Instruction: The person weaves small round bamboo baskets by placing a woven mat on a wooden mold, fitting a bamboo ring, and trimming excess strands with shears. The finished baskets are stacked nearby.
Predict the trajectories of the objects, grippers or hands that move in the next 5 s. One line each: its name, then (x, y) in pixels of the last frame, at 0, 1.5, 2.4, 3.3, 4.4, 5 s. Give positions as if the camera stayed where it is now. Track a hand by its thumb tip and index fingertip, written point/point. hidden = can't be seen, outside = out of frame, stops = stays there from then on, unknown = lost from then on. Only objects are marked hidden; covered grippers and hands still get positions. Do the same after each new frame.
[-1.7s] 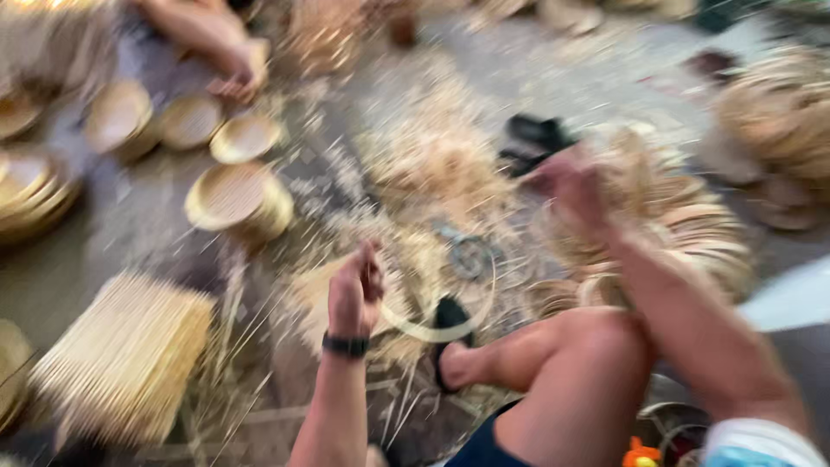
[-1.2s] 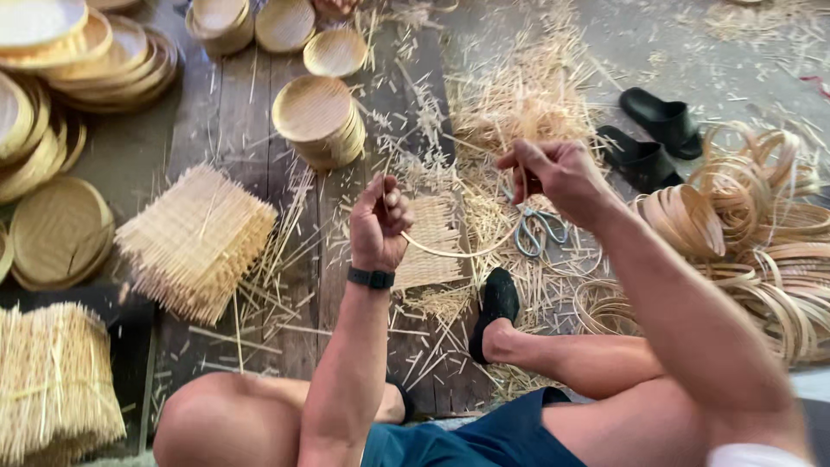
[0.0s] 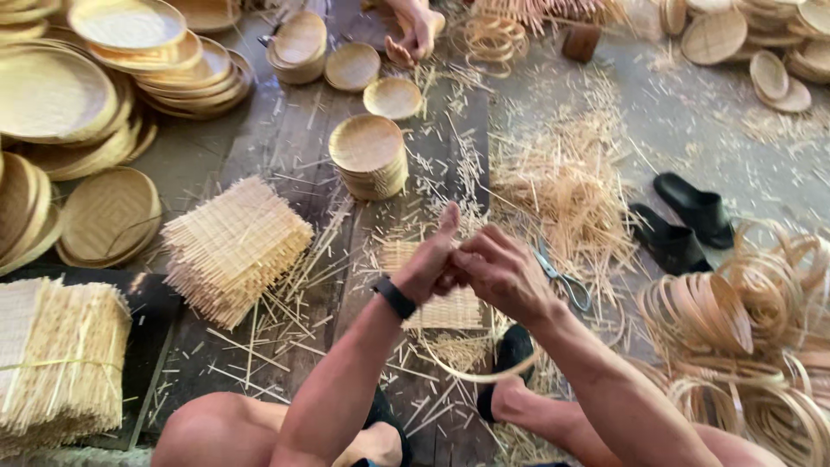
thin bamboo ring: (477, 324) (470, 267) (433, 304) stops
woven bamboo mat: (434, 292) (434, 292) (434, 292) (434, 292) (432, 264) (434, 268)
left hand: (444, 206)/(450, 263) (417, 219)/(405, 238) (395, 303)/(391, 295) (395, 311)/(390, 308) (428, 280)/(430, 273) (422, 273)/(422, 273)
right hand: (459, 268)/(452, 258) (525, 223)/(539, 257) (471, 299)/(473, 292) (471, 300)/(475, 295) (421, 346)/(411, 303) (414, 353)/(405, 303)

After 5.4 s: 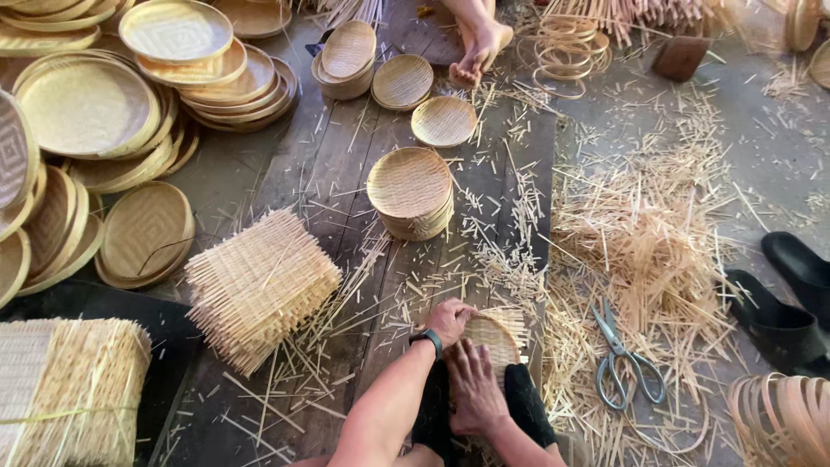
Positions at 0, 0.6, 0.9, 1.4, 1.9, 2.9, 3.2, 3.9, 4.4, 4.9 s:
woven bamboo mat: (490, 342) (475, 351) (476, 354) (517, 353) (498, 377) (515, 338) (517, 354) (524, 348) (524, 353) (513, 354)
round wooden mold: hidden hidden hidden (498, 344) (476, 366) (492, 357) (497, 371) (501, 367) (502, 372) (490, 371)
metal shears: (622, 361) (622, 361) (622, 361) (622, 361) (606, 353) (578, 411) (560, 382) (552, 378) (546, 373) (545, 380)
left hand: (472, 309)/(476, 310) (470, 307)/(472, 307) (470, 307)/(463, 317) (497, 356)/(482, 335) (495, 414)/(487, 360) (510, 379)/(477, 323) (500, 404)/(498, 342) (523, 391)/(487, 339) (512, 403)/(501, 342) (505, 404)/(499, 343)
right hand: (458, 406)/(453, 347) (490, 313)/(491, 305) (490, 312)/(494, 328) (645, 358)/(647, 356) (576, 392)/(600, 374) (572, 418)/(594, 410) (561, 393)/(586, 379) (561, 395)/(586, 382) (563, 382)/(584, 374) (564, 381)/(573, 378)

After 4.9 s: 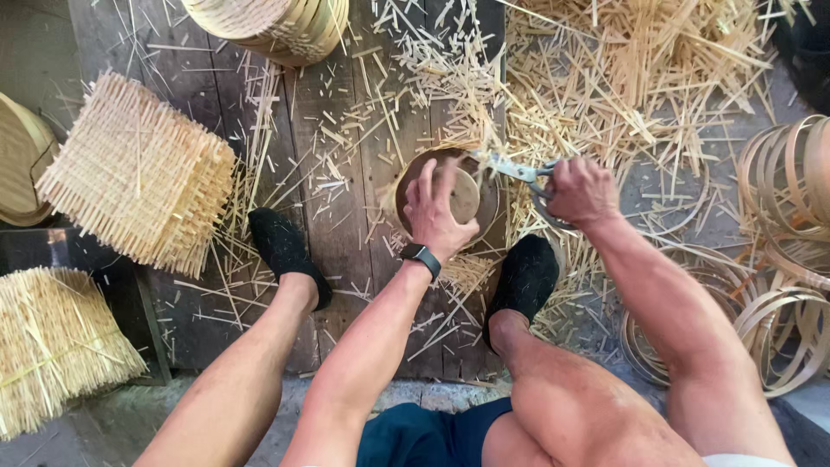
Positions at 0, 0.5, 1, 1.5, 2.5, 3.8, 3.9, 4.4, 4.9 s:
woven bamboo mat: (447, 197) (449, 195) (443, 197) (446, 193) (441, 197) (449, 206) (452, 202) (473, 207) (494, 184)
round wooden mold: (450, 197) (451, 195) (445, 199) (447, 196) (444, 198) (452, 209) (453, 205) (473, 210) (493, 185)
metal shears: (529, 175) (527, 173) (514, 170) (508, 164) (516, 172) (512, 168) (534, 157) (648, 106) (648, 106)
left hand: (473, 226)/(455, 162) (489, 218)/(442, 163) (465, 232)/(462, 171) (475, 225)/(454, 168) (469, 233)/(456, 173) (441, 251)/(483, 213) (440, 248)/(481, 213) (493, 152)/(487, 144) (508, 120)/(498, 106)
right hand: (548, 176)/(561, 168) (551, 180)/(559, 167) (534, 183)/(557, 160) (527, 184)/(554, 160) (543, 176)/(557, 170) (531, 177)/(555, 173) (550, 168)/(574, 176) (524, 186)/(524, 190) (546, 168)/(559, 171)

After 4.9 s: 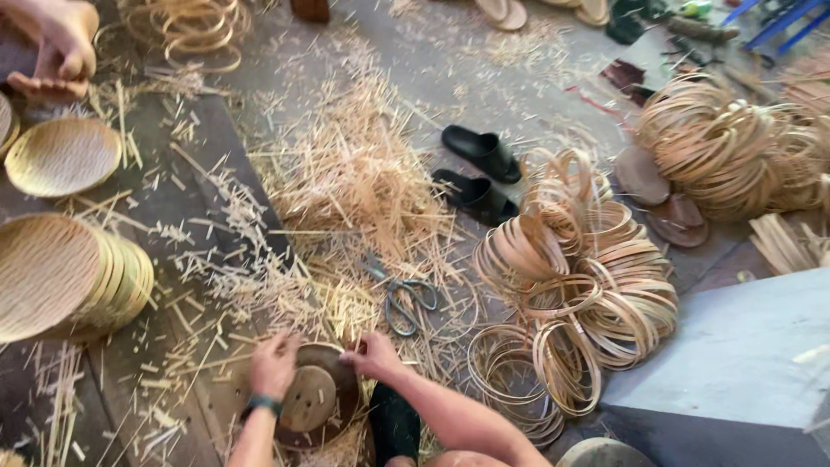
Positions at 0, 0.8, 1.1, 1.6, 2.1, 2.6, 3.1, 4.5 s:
woven bamboo mat: (311, 393) (297, 366) (294, 367) (302, 372) (274, 393) (244, 416) (69, 322) outside
round wooden mold: (311, 394) (295, 366) (293, 369) (317, 376) (346, 364) (374, 351) (372, 363) (259, 431)
left hand: (296, 339)/(286, 333) (288, 381)/(285, 379) (296, 402)/(297, 398) (303, 398)/(280, 370) (224, 382)/(234, 411) (313, 397)/(287, 377) (119, 383)/(126, 358) outside/(117, 454)
right hand: (344, 357)/(356, 354) (341, 364)/(340, 365) (337, 372)/(340, 372) (305, 390)/(327, 338) (359, 352)/(356, 333) (376, 357)/(394, 311) (379, 360)/(398, 311) (327, 374)/(327, 375)

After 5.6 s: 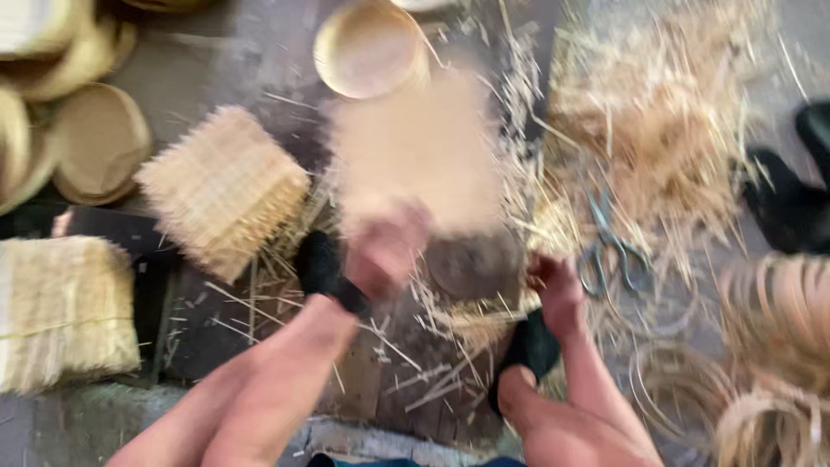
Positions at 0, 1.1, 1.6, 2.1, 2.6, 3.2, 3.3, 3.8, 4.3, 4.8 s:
woven bamboo mat: (415, 156) (460, 245) (499, 247) stops
thin bamboo ring: (645, 301) (645, 299) outside (540, 175) (514, 222) (514, 255) (514, 255) (503, 238) stops
left hand: (399, 246)/(410, 224) (419, 242)/(408, 227) (519, 239)/(521, 220) (463, 195)/(497, 194) (438, 196)/(447, 209) (480, 195)/(465, 216) (469, 193)/(475, 218) (439, 195)/(443, 215) (450, 242)/(448, 236) (453, 238)/(447, 232)
right hand: (567, 264)/(540, 267) (627, 315)/(640, 309) (814, 303)/(808, 309) (678, 153)/(653, 163) (599, 193)/(578, 225) (569, 212)/(588, 257) (590, 208)/(593, 255) (566, 224)/(568, 235) (548, 250)/(552, 240) (548, 246)/(553, 238)

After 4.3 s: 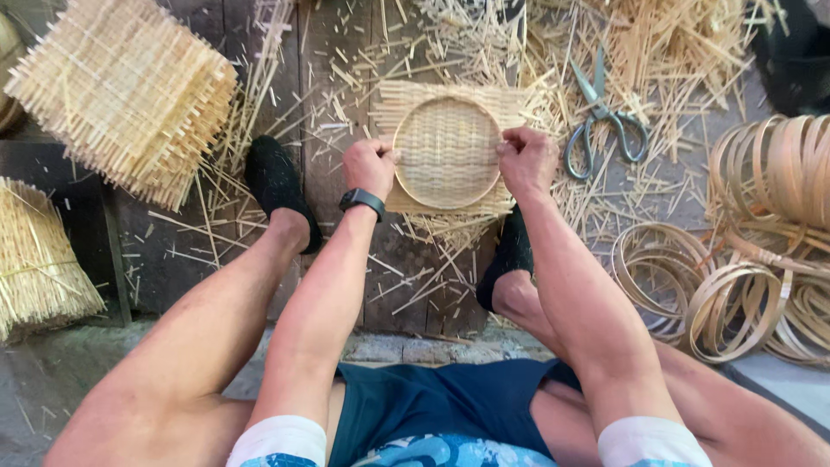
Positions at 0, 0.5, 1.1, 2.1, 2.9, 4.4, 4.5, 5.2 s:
metal shears: (600, 117) (600, 117) (600, 117) (600, 117) (600, 117) (571, 168) (568, 166) (587, 215)
woven bamboo mat: (446, 148) (446, 148) (446, 148) (445, 144) (440, 160) (492, 176) (460, 171) (464, 183)
left hand: (395, 154)/(391, 147) (398, 150)/(391, 144) (393, 157)/(388, 149) (441, 96)/(445, 96) (441, 99)/(426, 120) (444, 197)/(448, 184) (441, 209)/(449, 203) (476, 220)/(478, 170)
right hand: (502, 146)/(506, 135) (501, 143)/(506, 133) (499, 148)/(503, 138) (459, 101)/(455, 92) (460, 105)/(465, 128) (568, 211)/(600, 180) (571, 212)/(592, 190) (565, 224)/(572, 232)

